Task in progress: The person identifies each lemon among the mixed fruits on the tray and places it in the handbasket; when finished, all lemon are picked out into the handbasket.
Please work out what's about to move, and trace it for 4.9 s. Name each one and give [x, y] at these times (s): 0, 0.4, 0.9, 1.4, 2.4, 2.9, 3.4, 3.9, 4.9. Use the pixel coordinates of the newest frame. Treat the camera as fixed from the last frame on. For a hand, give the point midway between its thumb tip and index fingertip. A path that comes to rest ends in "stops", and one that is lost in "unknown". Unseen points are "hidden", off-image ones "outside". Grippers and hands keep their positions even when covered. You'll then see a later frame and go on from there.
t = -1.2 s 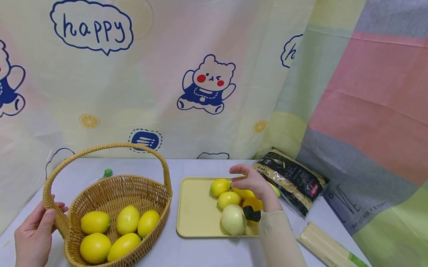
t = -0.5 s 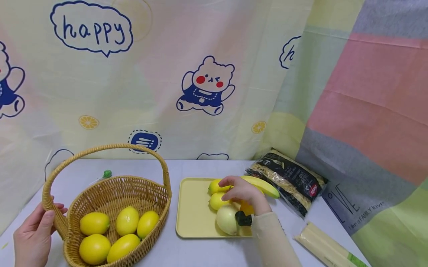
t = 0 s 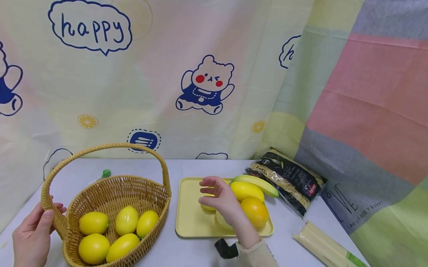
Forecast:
large yellow lemon: [210, 203] [212, 201] [206, 201] [189, 199] [174, 200] [134, 214] [111, 222] [112, 226] [112, 226]
right hand: [206, 185] [212, 189] [210, 185] [193, 192] [180, 189] [144, 202] [125, 207] [127, 200] [202, 167]

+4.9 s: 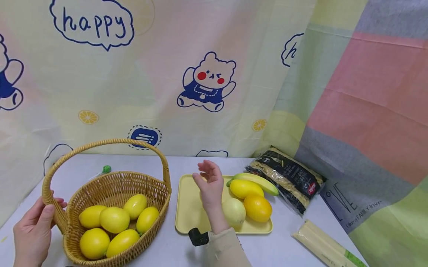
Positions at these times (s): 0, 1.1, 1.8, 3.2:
small yellow lemon: hidden [205, 190] [181, 195] [129, 219]
right hand: [203, 164] [206, 181] [183, 186] [139, 204]

